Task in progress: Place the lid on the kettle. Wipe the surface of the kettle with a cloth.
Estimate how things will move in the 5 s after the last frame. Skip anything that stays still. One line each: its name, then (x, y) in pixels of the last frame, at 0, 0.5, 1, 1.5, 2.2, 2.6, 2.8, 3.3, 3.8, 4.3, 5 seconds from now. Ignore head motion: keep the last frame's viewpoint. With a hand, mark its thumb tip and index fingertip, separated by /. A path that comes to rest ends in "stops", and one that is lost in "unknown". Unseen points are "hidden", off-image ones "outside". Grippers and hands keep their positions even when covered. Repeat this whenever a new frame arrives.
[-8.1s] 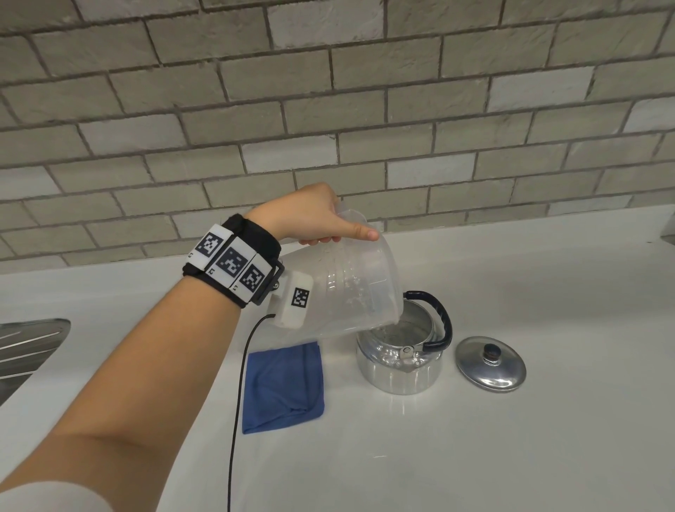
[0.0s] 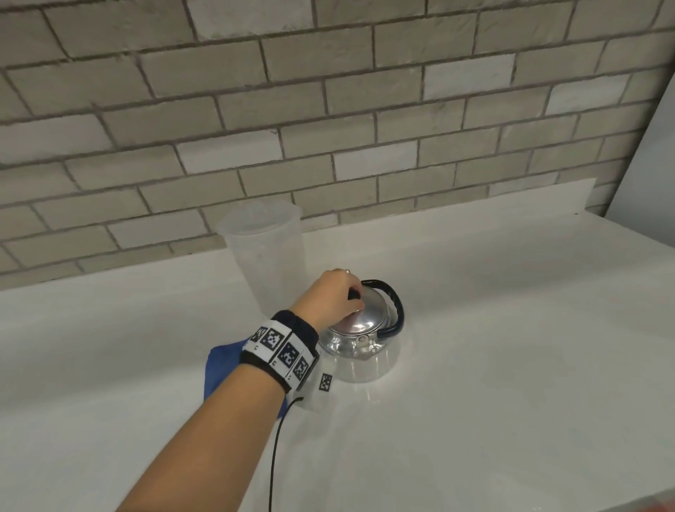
metal kettle with black handle: (363, 340) (363, 340) (363, 340) (363, 340) (362, 341) (364, 342) (361, 343) (339, 355) (333, 351) (322, 342) (336, 354)
blue cloth: (224, 367) (224, 367) (242, 377) (259, 387) (317, 332) (339, 358) (326, 342) (302, 351) (294, 362) (293, 354) (303, 369)

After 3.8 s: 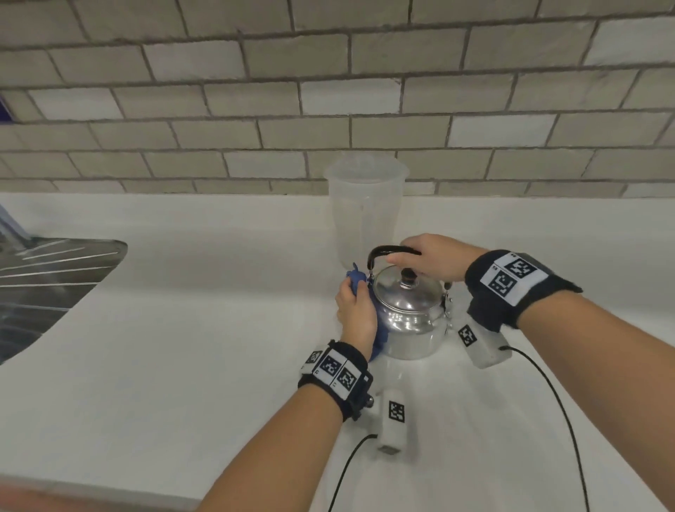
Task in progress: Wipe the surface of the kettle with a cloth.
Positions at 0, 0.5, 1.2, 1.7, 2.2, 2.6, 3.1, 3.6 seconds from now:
metal kettle with black handle: (409, 316) (398, 305) (410, 320) (413, 317) (409, 317) (404, 318) (409, 314) (400, 319)
blue cloth: (372, 315) (373, 307) (381, 323) (352, 327) (361, 314) (365, 309) (378, 350) (297, 299)
left hand: (363, 278)/(361, 273) (393, 308)/(366, 302) (372, 302)/(372, 296) (333, 283)/(345, 289) (377, 308)/(364, 294) (375, 311)/(361, 297) (351, 320)/(362, 317) (287, 298)/(294, 287)
right hand: (385, 254)/(402, 266) (386, 240)/(393, 257) (409, 269)/(385, 264) (402, 284)/(399, 254) (382, 257)/(407, 251) (382, 246)/(407, 245) (387, 249)/(408, 249) (387, 248)/(408, 251)

